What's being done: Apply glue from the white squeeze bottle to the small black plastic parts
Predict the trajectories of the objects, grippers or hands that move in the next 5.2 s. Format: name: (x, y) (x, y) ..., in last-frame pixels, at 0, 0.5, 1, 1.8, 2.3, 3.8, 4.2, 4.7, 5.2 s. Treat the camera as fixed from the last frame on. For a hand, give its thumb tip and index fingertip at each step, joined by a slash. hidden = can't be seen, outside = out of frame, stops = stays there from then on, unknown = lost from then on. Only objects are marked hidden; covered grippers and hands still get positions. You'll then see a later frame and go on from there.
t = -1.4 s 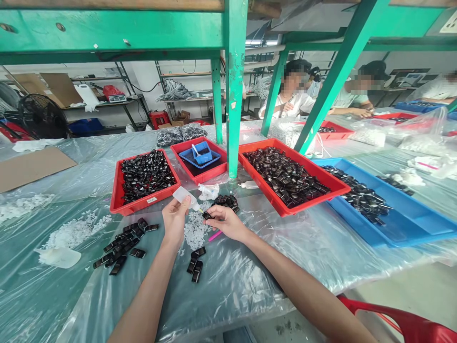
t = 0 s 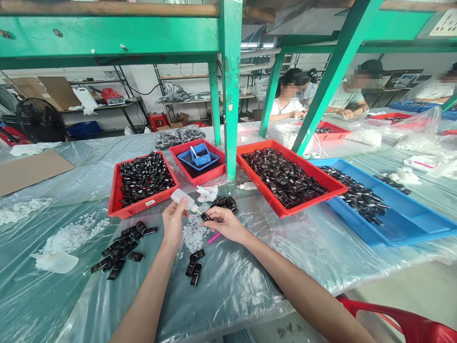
white squeeze glue bottle: (182, 199) (183, 199) (184, 199) (183, 199) (173, 197) (170, 198) (172, 199) (172, 199) (176, 199)
small black plastic part: (197, 254) (197, 254) (197, 254) (197, 254) (197, 254) (205, 254) (208, 224) (211, 226) (208, 211)
left hand: (187, 197)/(189, 202) (188, 198)/(189, 204) (189, 199)/(190, 203) (188, 198)/(190, 202) (173, 194)/(179, 197) (168, 193)/(176, 197) (171, 194)/(176, 199) (171, 194)/(176, 198) (177, 194)/(181, 200)
right hand: (202, 225)/(206, 218) (201, 225)/(207, 218) (201, 225)/(206, 218) (202, 224)/(206, 218) (208, 215)/(211, 211) (202, 259)/(204, 257) (209, 228)/(204, 228) (205, 228)/(208, 232) (207, 215)/(207, 213)

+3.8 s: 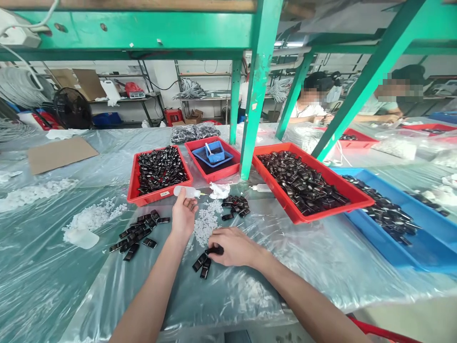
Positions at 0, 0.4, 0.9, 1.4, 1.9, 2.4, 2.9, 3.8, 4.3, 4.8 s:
white squeeze glue bottle: (186, 191) (187, 192) (187, 193) (191, 193) (194, 193) (197, 194) (197, 194) (197, 195) (197, 194) (193, 193)
small black plastic part: (215, 251) (220, 221) (223, 224) (221, 208) stops
left hand: (184, 186)/(190, 191) (187, 187)/(190, 193) (187, 187)/(191, 192) (193, 189)/(195, 195) (198, 190)/(198, 197) (203, 192)/(202, 195) (204, 193)/(203, 194) (205, 195)/(203, 195) (204, 194)/(203, 195) (199, 192)/(200, 196)
right hand: (212, 254)/(213, 253) (220, 225)/(215, 225) (216, 225)/(219, 229) (220, 212)/(219, 210) (220, 210)/(221, 209) (220, 211)/(219, 209) (219, 212)/(218, 210) (218, 212)/(218, 210) (218, 212)/(218, 210) (219, 212)/(216, 206)

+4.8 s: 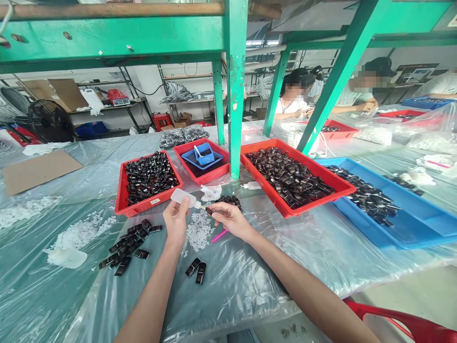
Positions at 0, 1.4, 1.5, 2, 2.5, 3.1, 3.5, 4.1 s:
small black plastic part: (209, 211) (210, 213) (210, 212) (210, 213) (210, 213) (210, 214) (218, 204) hidden
right hand: (210, 214)/(207, 209) (209, 218)/(211, 212) (209, 218)/(211, 212) (209, 218)/(212, 211) (209, 218)/(211, 213) (209, 218)/(211, 213) (220, 206)/(219, 202) (220, 217)/(214, 214)

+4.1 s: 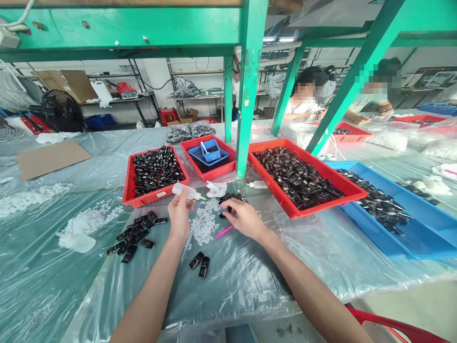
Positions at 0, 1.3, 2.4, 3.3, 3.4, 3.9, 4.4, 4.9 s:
small black plastic part: (204, 267) (220, 214) (222, 219) (222, 212) (219, 210) stops
left hand: (188, 187)/(190, 193) (189, 188)/(192, 193) (190, 188)/(192, 195) (192, 189)/(193, 195) (192, 188)/(193, 196) (193, 189)/(195, 195) (197, 189)/(198, 194) (198, 190)/(200, 196)
right hand: (225, 214)/(219, 211) (220, 204)/(218, 211) (213, 218)/(219, 226) (219, 216)/(211, 209) (218, 214)/(212, 208) (215, 213)/(214, 217) stops

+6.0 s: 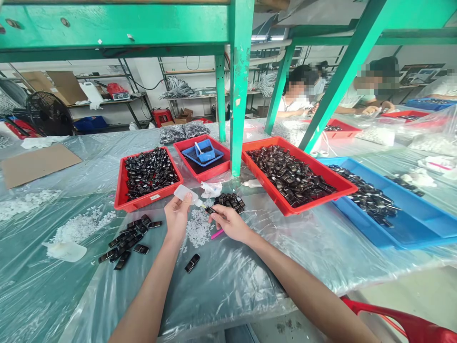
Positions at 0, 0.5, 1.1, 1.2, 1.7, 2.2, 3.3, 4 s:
right hand: (209, 214)/(210, 220) (209, 213)/(212, 220) (209, 212)/(207, 209) (211, 209)/(207, 210) (209, 214)/(209, 207) (208, 215)/(212, 209) stops

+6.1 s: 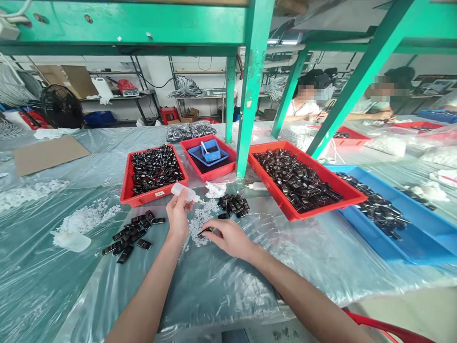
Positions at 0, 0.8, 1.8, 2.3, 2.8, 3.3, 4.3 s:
small black plastic part: (205, 232) (224, 219) (214, 211) stops
left hand: (186, 189)/(190, 194) (187, 188)/(190, 195) (188, 189)/(191, 194) (191, 190)/(193, 197) (195, 191)/(197, 196) stops
right hand: (202, 234)/(200, 233) (214, 215)/(224, 225) (212, 215)/(211, 217) stops

